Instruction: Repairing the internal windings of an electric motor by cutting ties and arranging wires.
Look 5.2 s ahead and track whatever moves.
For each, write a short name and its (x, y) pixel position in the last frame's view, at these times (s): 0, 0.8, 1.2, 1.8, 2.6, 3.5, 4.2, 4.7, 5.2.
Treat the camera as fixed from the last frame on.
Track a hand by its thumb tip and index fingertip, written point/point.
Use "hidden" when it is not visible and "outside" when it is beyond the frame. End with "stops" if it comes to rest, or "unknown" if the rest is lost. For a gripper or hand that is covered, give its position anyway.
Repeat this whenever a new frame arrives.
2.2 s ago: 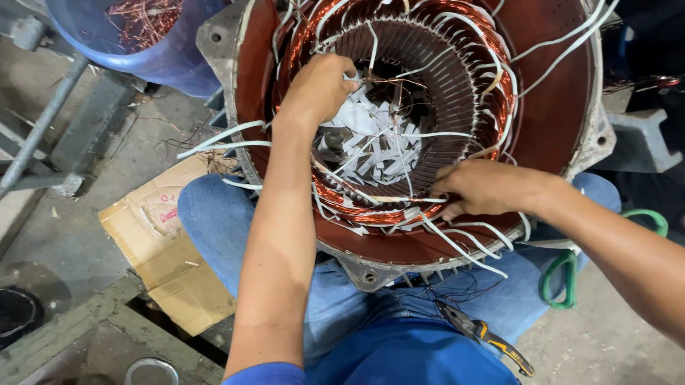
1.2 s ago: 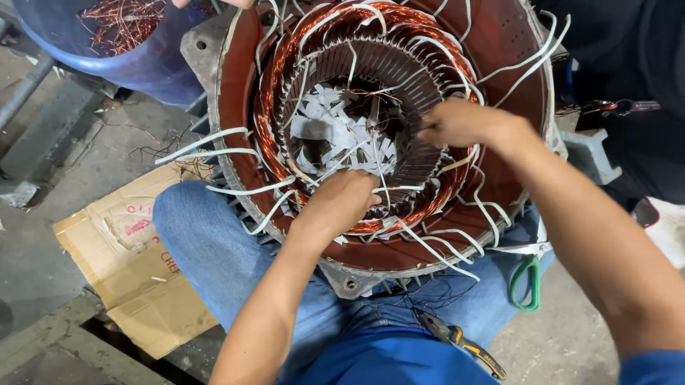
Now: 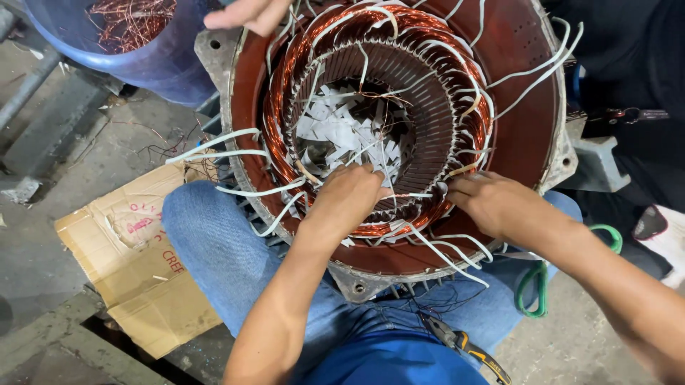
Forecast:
left hand: (387, 195)/(376, 188) (382, 191)/(377, 183) (381, 192)/(376, 185) (383, 193)/(372, 191) (371, 187)/(372, 187) (384, 201)/(379, 196) stops
right hand: (472, 208)/(453, 198) (446, 196)/(438, 184) (482, 175)/(479, 161) (469, 266)/(457, 232) (452, 146)/(430, 126) (506, 116)/(471, 98) (447, 70)/(421, 47) (407, 33)/(392, 1) (379, 6)/(378, 7)

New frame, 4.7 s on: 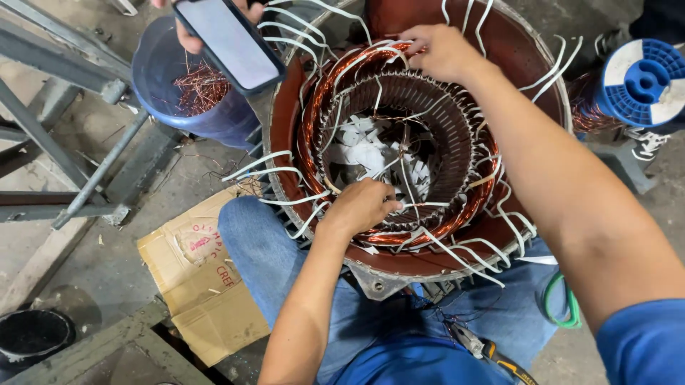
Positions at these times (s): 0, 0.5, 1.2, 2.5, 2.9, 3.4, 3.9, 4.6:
copper lead wire with white sleeve: (336, 120) (336, 120) (336, 120) (336, 120) (336, 120) (336, 120) (336, 120) (351, 118)
left hand: (401, 207)/(394, 194) (402, 210)/(396, 196) (401, 208)/(393, 198) (389, 131)/(382, 107) (351, 155)/(346, 134) (376, 174)/(386, 142) (383, 157)/(371, 135) (352, 133)/(343, 109)
right hand: (414, 65)/(400, 41) (390, 46)/(389, 47) (450, 88)/(437, 78) (463, 80)/(453, 77) (469, 78)/(456, 76) stops

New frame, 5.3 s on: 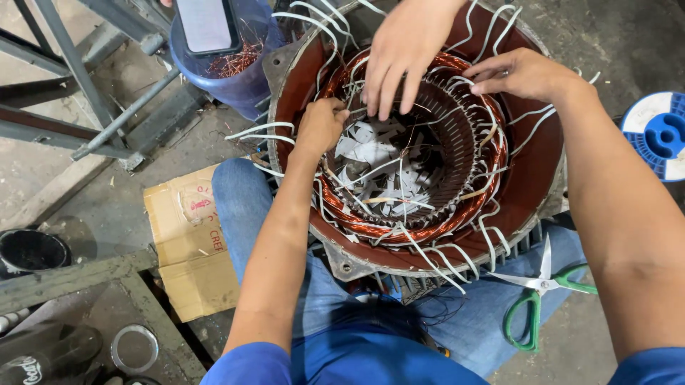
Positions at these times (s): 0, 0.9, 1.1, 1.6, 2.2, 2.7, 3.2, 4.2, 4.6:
copper lead wire with white sleeve: (353, 111) (349, 99) (348, 103) (354, 82) (349, 88) (358, 83) (366, 90) (362, 78) (368, 70)
left hand: (345, 112)/(344, 106) (348, 108)/(346, 101) (348, 100)/(343, 90) (356, 77)/(349, 79) (342, 94)/(343, 90) (357, 93)/(363, 94) (363, 108)/(358, 125) (355, 102)/(367, 78) (342, 80)/(364, 68)
right hand: (474, 91)/(465, 76) (479, 86)/(470, 79) (485, 81)/(475, 68) (478, 93)/(478, 78) (465, 88)/(453, 67) (355, 83)/(351, 66) (369, 88)/(373, 80) (414, 115)/(416, 93) (605, 328)/(599, 311)

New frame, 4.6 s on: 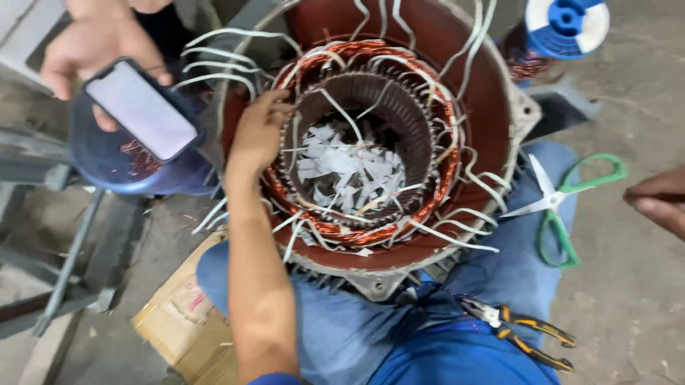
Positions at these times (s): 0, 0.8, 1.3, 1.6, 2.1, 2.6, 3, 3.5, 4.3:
green-handled scissors: (552, 200) (607, 206) (356, 114) (349, 98) (345, 125) (337, 112) (329, 125) (341, 113) (314, 151)
copper lead wire with white sleeve: (294, 94) (292, 78) (312, 96) (311, 90) (300, 92) (292, 87) (285, 67) (266, 91) (263, 144)
left hand: (275, 117)/(289, 94) (286, 84)/(292, 91) (301, 83)/(308, 93) (305, 79)/(310, 89) (298, 75)/(299, 88) (287, 70)/(294, 81) (286, 67)/(295, 76) (264, 80)/(270, 96) (248, 142)/(265, 121)
right hand: (628, 208)/(613, 196) (614, 186)/(589, 166) (335, 108)/(325, 100) (339, 93)/(316, 88) (328, 110)/(318, 108) (326, 108)/(304, 100) (320, 117)/(308, 113) (313, 111)/(312, 106) (291, 153)/(291, 148)

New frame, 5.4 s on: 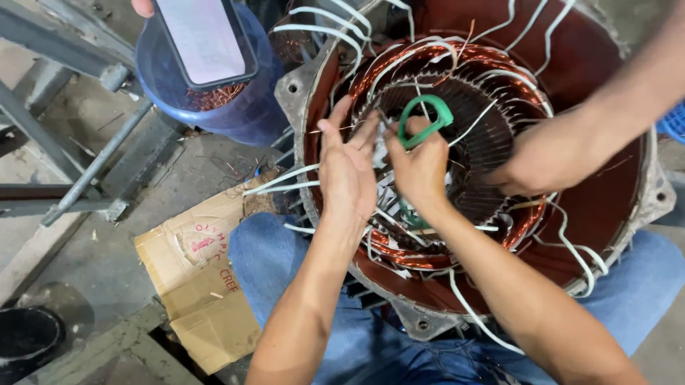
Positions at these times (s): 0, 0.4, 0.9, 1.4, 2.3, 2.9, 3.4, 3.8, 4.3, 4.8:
green-handled scissors: (409, 144) (401, 148) (421, 93) (400, 94) (391, 81) (391, 84) (402, 105) (398, 112) (399, 102) (409, 110)
copper lead wire with white sleeve: (348, 127) (342, 125) (325, 65) (317, 71) (324, 74) (323, 66) (326, 62) (321, 62) (321, 64) (331, 62)
left hand: (320, 120)/(345, 95) (319, 116)/(343, 89) (317, 71)/(346, 81) (315, 65)/(350, 79) (319, 67)/(348, 71) (321, 66)/(346, 78) (319, 62)/(346, 73) (316, 61)/(339, 89) (317, 62)/(340, 78) (333, 62)/(349, 89)
right hand: (381, 135)/(384, 132) (367, 138)/(370, 134) (393, 113)/(376, 115) (369, 101)/(364, 110) (350, 87)/(350, 95) (351, 96)/(351, 95) (373, 109)/(369, 117) (364, 114)/(365, 124) (367, 107)/(368, 117) (389, 106)/(376, 120)

